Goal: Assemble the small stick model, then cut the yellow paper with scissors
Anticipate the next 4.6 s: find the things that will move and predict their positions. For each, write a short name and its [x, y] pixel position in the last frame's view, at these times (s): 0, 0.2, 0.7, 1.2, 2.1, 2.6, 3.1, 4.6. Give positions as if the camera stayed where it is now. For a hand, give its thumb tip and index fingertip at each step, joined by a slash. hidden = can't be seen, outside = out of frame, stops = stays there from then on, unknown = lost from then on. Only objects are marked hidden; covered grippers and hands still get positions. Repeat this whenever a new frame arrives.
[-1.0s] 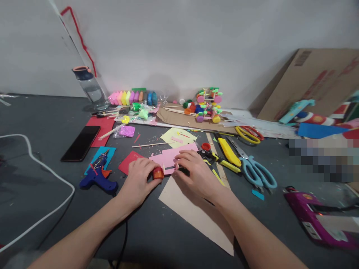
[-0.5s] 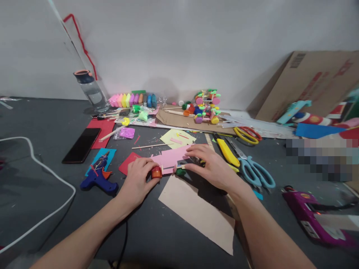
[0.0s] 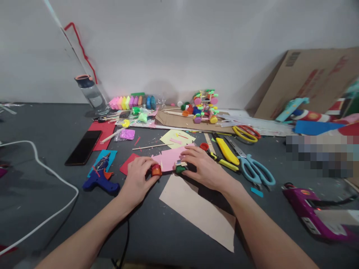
stick model with orange and green caps: [169, 170] [171, 168] [171, 168] [171, 169] [170, 159] stops
left hand: [157, 173]/[158, 165] [157, 174]/[158, 162] [153, 169]/[158, 159] [157, 172]/[159, 165] [156, 168]/[157, 157] [157, 170]/[158, 158] [144, 158]/[145, 158] [113, 194]/[110, 189]
right hand: [183, 170]/[179, 164] [185, 169]/[181, 163] [183, 163]/[182, 155] [183, 173]/[179, 160] [173, 171]/[182, 169] [175, 172]/[179, 164] [189, 153]/[188, 157] [225, 131]/[223, 131]

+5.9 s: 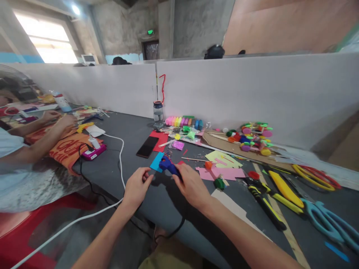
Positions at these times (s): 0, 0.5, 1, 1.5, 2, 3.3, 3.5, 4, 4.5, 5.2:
blue hot glue gun: [169, 166] [173, 180] [163, 175] [162, 175] [163, 174] [163, 173] [163, 173] [162, 175] stops
black smartphone: [148, 146] [148, 146] [150, 144] [150, 144] [149, 138] stops
left hand: [153, 175]/[151, 170] [154, 167]/[151, 162] [146, 151]/[143, 146] [147, 149]/[144, 145] [146, 141]/[143, 138] [162, 154]/[162, 150] [163, 153]/[163, 149] [163, 152]/[163, 150] stops
right hand: [172, 176]/[172, 169] [183, 187]/[179, 181] [171, 182]/[170, 176] [171, 183]/[171, 178] [170, 183]/[171, 178] [191, 202]/[186, 193] [176, 190]/[174, 178] [177, 187]/[173, 183] stops

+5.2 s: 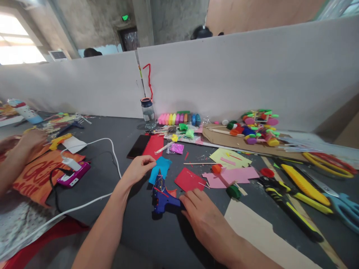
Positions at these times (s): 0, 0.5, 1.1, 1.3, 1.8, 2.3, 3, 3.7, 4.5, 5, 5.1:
blue hot glue gun: [163, 200] [157, 194] [160, 193] [162, 192] [162, 188] [257, 189] stops
small blue paper sheet: [160, 170] [151, 170] [157, 169] [162, 168] stops
beige cardboard piece: [268, 238] [268, 238] [268, 238] [268, 238] [268, 238] [290, 253] [256, 235] [281, 209] [248, 227] stops
left hand: [158, 164]/[158, 161] [151, 160]/[150, 157] [158, 162]/[158, 158] [161, 160]/[161, 156] [152, 150]/[150, 144] [160, 159]/[162, 155] [243, 241]/[248, 226] [256, 225]/[258, 215] [223, 152]/[220, 148] [209, 133]/[207, 127] [207, 133]/[206, 127]
right hand: [183, 207]/[179, 204] [176, 201]/[174, 200] [178, 199]/[176, 196] [181, 199]/[178, 195] [178, 196]/[177, 190] [256, 240]/[243, 236] [290, 263]/[296, 257] [338, 209]/[333, 228] [307, 188]/[293, 191] [308, 192]/[298, 196] [306, 192]/[296, 197]

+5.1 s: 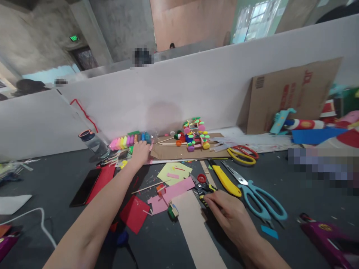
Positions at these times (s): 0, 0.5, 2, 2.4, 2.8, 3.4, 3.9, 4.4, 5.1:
yellow paper sheet: [174, 173] [176, 173] [176, 142] [194, 167] [211, 185] [228, 184] [206, 189] [204, 197] [199, 187]
left hand: [152, 150]/[151, 144] [163, 165]/[161, 161] [168, 145]/[167, 140] [186, 164]/[186, 163] [194, 183]/[190, 178] unknown
right hand: [207, 198]/[205, 203] [206, 198]/[205, 205] [207, 197]/[208, 204] [220, 185]/[214, 176] [228, 183]/[220, 179] [239, 200]/[231, 186] [227, 189]/[231, 168] [218, 180]/[216, 182] [213, 176]/[211, 176]

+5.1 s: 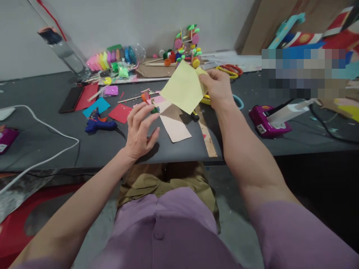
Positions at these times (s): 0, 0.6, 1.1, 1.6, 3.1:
yellow paper sheet: [184, 87] [184, 83] [178, 91] [172, 94] [167, 99]
left hand: [158, 129]/[161, 114] [152, 122]/[156, 114] [175, 89]/[176, 91] [167, 90]/[169, 98] [164, 93]/[167, 98]
right hand: [199, 72]/[197, 75] [198, 70]/[195, 73] [196, 71]/[191, 75] [190, 77]/[186, 85] [192, 72]/[192, 81]

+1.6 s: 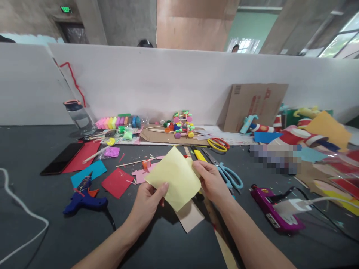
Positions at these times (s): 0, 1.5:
yellow paper sheet: [174, 178] [170, 185]

